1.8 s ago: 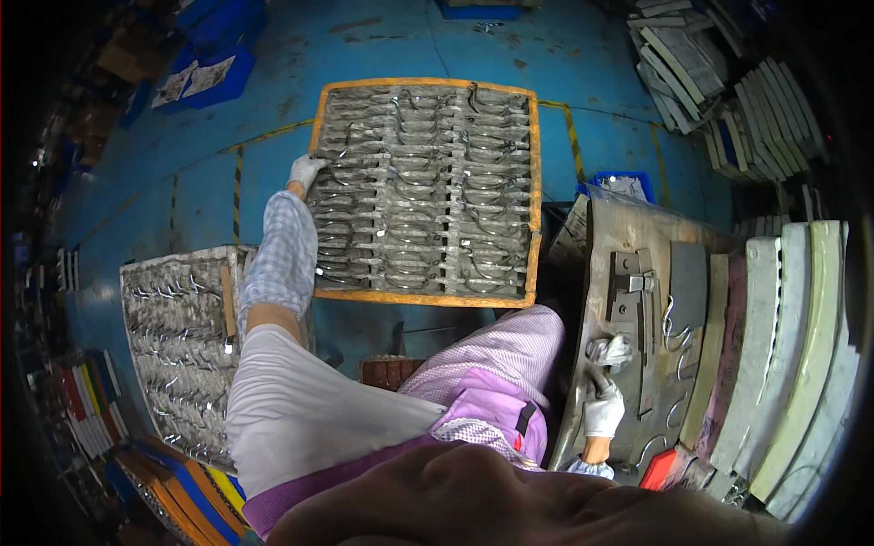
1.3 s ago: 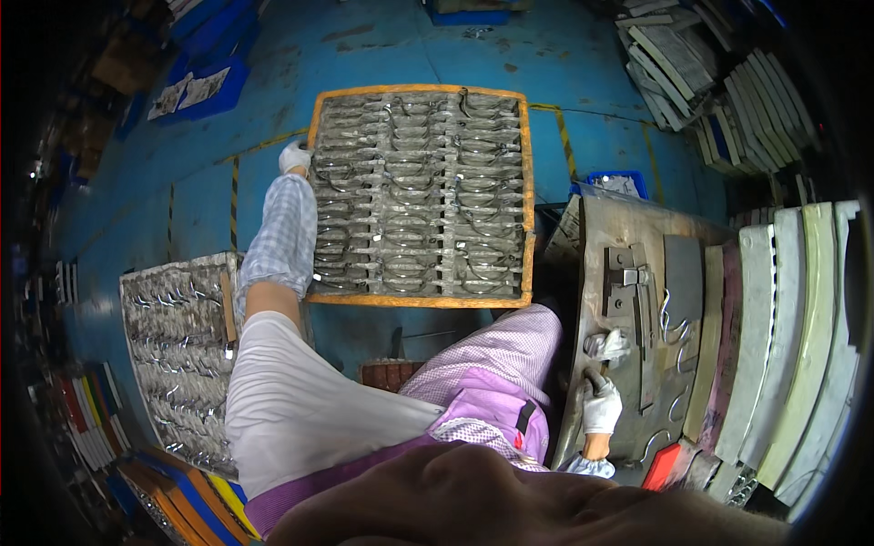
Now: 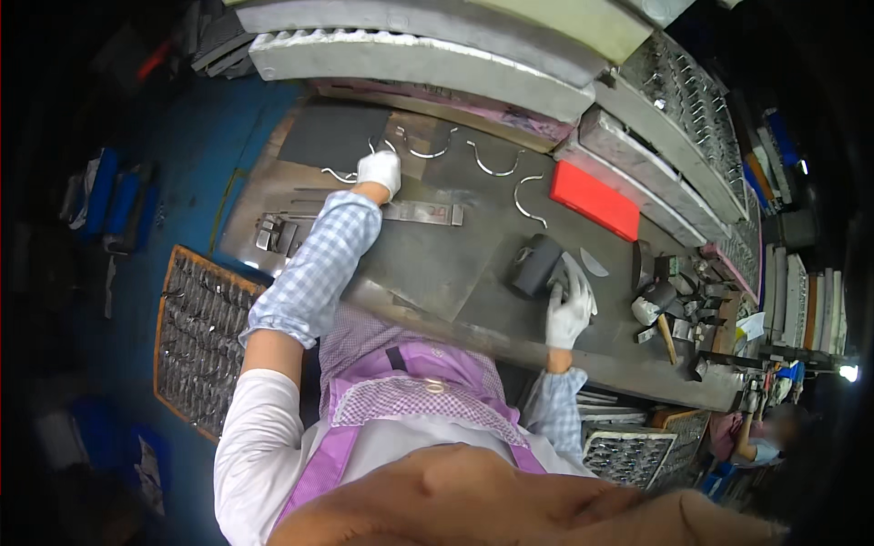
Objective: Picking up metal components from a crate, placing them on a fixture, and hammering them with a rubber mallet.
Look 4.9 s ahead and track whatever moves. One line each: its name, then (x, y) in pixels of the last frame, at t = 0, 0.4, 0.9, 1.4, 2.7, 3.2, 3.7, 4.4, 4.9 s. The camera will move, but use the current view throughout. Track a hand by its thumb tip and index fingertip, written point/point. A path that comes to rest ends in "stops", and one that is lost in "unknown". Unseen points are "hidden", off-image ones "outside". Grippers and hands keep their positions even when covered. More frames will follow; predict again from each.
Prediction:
black rubber mallet: (541, 268) (515, 285) (510, 296) (512, 286) (511, 291) (509, 289) (512, 288) (504, 291) (499, 293)
curved metal handle: (386, 149) (382, 158) (417, 230) (440, 233) (420, 278) stops
curved metal handle: (341, 177) (341, 177) (341, 177) (341, 177) (341, 177) (353, 167) (421, 236) (421, 243) (441, 286)
left hand: (391, 169)/(389, 166) (389, 170)/(383, 160) (398, 240)/(405, 237) (416, 248)/(421, 240) (399, 230)/(388, 224) (358, 171)/(351, 162) (402, 242)/(412, 236) (405, 249)/(410, 246) (418, 163)/(416, 161)
right hand: (547, 283)/(552, 269) (496, 311)/(496, 307) (490, 320)/(497, 308) (501, 311)/(506, 315) (491, 311)/(502, 300) (490, 310)/(498, 304) (492, 309)/(499, 302) (485, 314)/(496, 307) (481, 316)/(490, 310)

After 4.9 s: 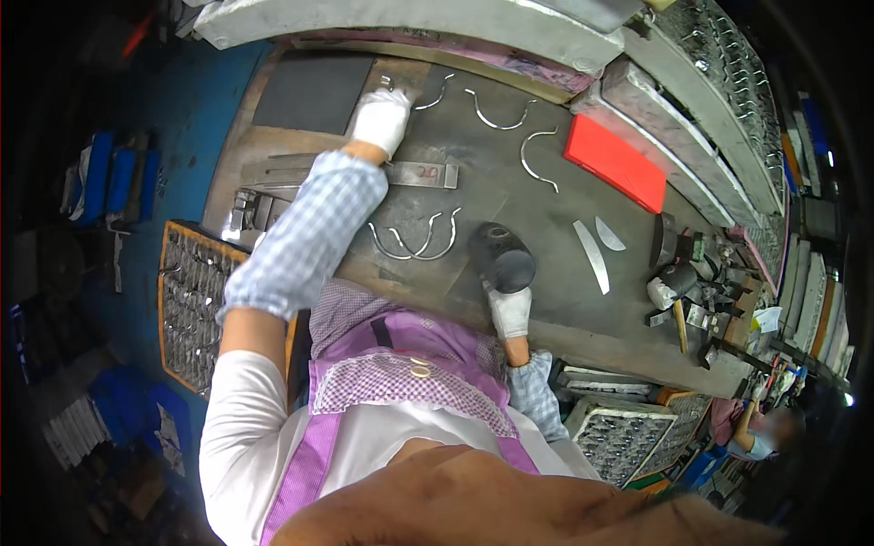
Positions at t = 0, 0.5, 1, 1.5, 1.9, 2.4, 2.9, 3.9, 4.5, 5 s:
black rubber mallet: (501, 259) (501, 259) (516, 241) (512, 263) (521, 254) (544, 252) (542, 245) stops
curved metal handle: (403, 257) (403, 257) (403, 257) (403, 257) (403, 255) (386, 280) (200, 370) hidden hidden hidden
curved metal handle: (432, 257) (432, 257) (432, 257) (432, 257) (433, 256) (409, 265) (208, 360) hidden hidden hidden
curved metal handle: (426, 105) (405, 185) (402, 197) (408, 206) (421, 247) (399, 265) (201, 363) hidden hidden hidden
left hand: (407, 115)/(406, 113) (389, 187)/(398, 177) (382, 210)/(389, 201) (395, 212)/(400, 206) (414, 255)/(416, 245) (402, 281)/(396, 264) (213, 367)/(207, 364) (189, 357)/(189, 364) (177, 353)/(180, 361) (190, 293)/(186, 284)
right hand: (481, 283)/(492, 276) (482, 284)/(491, 278) (481, 272)/(488, 255) (488, 286)/(504, 271) (516, 274)/(525, 265) (557, 257)/(567, 231) (382, 240)/(372, 229) (373, 265)/(369, 259) (376, 264)/(371, 259) (385, 266)/(384, 255)

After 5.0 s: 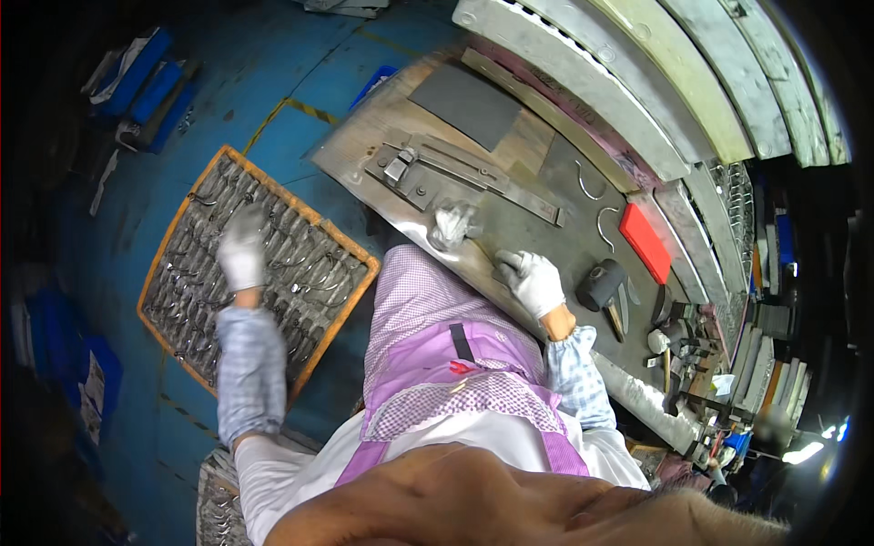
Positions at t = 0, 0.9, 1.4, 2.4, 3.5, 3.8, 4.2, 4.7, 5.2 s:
black rubber mallet: (604, 289) (604, 289) (604, 289) (575, 299) (559, 305) (556, 303) (557, 301) (553, 302) (591, 285)
curved metal handle: (584, 188) (584, 188) (588, 200) (530, 227) (525, 273) stops
curved metal handle: (599, 227) (599, 227) (599, 227) (599, 227) (599, 227) (595, 219) (560, 206) (530, 220) (526, 236)
left hand: (254, 225)/(251, 214) (677, 374)/(678, 368) (580, 196)/(580, 194) (508, 230)/(514, 229) (544, 246)/(543, 242) (587, 219)/(588, 216) (541, 206)/(554, 197) (513, 226)/(519, 221) (507, 232)/(514, 226)
right hand: (505, 268)/(504, 260) (537, 287)/(538, 278) (599, 315)/(614, 295) (556, 316)/(561, 316) (545, 319)/(544, 316) (541, 317)/(542, 317) (543, 316)/(543, 314) (542, 318)/(545, 313) (554, 310)/(557, 288)

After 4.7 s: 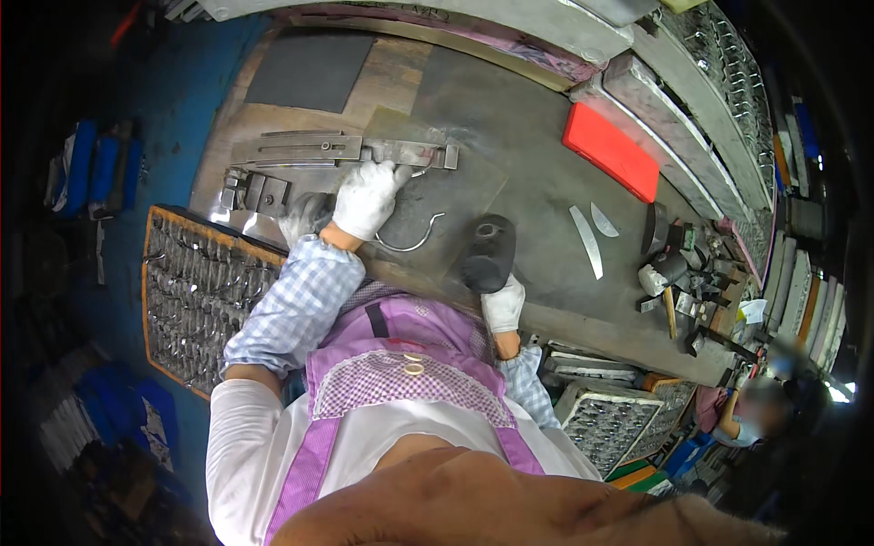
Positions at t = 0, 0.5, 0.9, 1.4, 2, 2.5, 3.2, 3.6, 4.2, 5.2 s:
black rubber mallet: (488, 255) (517, 236) (510, 259) (526, 205) (482, 226) stops
white foam tray of metal parts: (721, 96) (721, 96) (721, 96) (721, 96) (721, 96) (721, 96) (721, 96) (721, 96) (721, 96) (695, 136)
curved metal handle: (406, 248) (406, 248) (406, 248) (402, 234) (259, 286) (153, 358) hidden hidden hidden hidden
curved metal handle: (414, 172) (407, 197) (409, 188) (416, 229) (282, 267) (152, 351) hidden hidden hidden hidden
left hand: (394, 186)/(401, 177) (381, 200)/(390, 189) (392, 190)/(399, 183) (399, 246)/(401, 229) (282, 290)/(268, 276) (160, 351)/(156, 354) (152, 343)/(149, 346) (170, 234)/(169, 225) (225, 190)/(230, 176) (324, 136)/(332, 126)
right hand: (480, 276)/(486, 268) (470, 276)/(475, 246) (490, 282)/(500, 272) (531, 234)/(544, 216) (384, 217)/(375, 205) (349, 225)/(332, 221) (341, 241)/(334, 237) (344, 233)/(340, 222) (625, 110)/(638, 98) (634, 191)/(649, 168)

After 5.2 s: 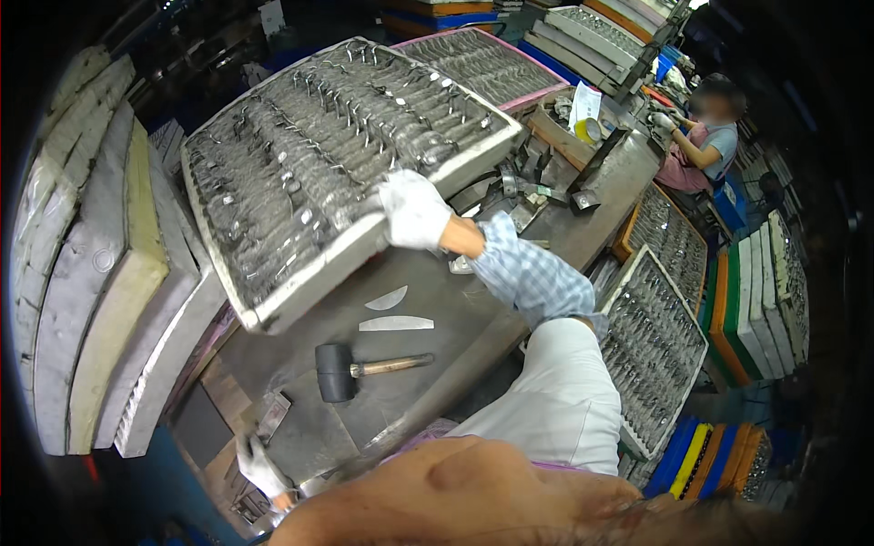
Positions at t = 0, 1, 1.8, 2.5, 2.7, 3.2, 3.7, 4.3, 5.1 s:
white foam tray of metal parts: (341, 164) (344, 217) (388, 508) outside outside outside outside outside outside
left hand: (246, 436)/(245, 426) (263, 323)/(261, 303) (339, 531)/(278, 512) outside outside outside outside (348, 522)/(342, 529) (316, 529)/(321, 535)
right hand: (381, 237)/(368, 213) (548, 178)/(536, 176) (592, 368)/(581, 353) (401, 472)/(339, 458) (332, 522)/(299, 520) (337, 524)/(312, 521) (348, 514)/(325, 509) (374, 448)/(362, 447) (373, 398)/(361, 399)

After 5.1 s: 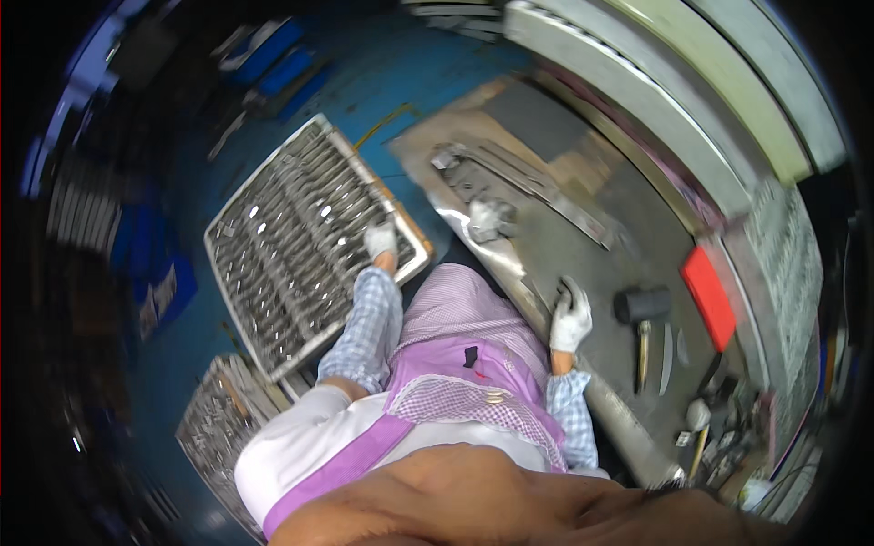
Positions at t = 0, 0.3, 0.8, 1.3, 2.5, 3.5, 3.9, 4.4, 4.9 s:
black rubber mallet: (643, 314) (643, 314) (643, 314) (643, 314) (615, 280) (592, 318) (598, 306) (607, 316) (582, 331)
curved metal handle: hidden (378, 197) (650, 210) (599, 159) (578, 217) (566, 241) stops
curved metal handle: hidden (367, 197) (632, 209) (575, 192) (575, 192) (575, 192) (564, 205) (582, 227) (560, 262)
pair of curved metal handles: hidden (364, 196) (637, 210) (624, 209) stops
left hand: (388, 215)/(378, 218) (384, 192)/(389, 195) (645, 198)/(643, 197) (584, 157)/(582, 144) (540, 228)/(547, 224) (571, 197)/(571, 193) (554, 198)/(558, 199) (545, 227)/(558, 221) (538, 255)/(541, 252)
right hand: (568, 293)/(567, 280) (575, 312)/(580, 298) (566, 309)/(571, 292) (563, 305)/(570, 287) (589, 304)/(597, 302) (576, 329)/(577, 329) (580, 316)/(585, 316) (586, 329)/(590, 325) (567, 340)/(568, 342)

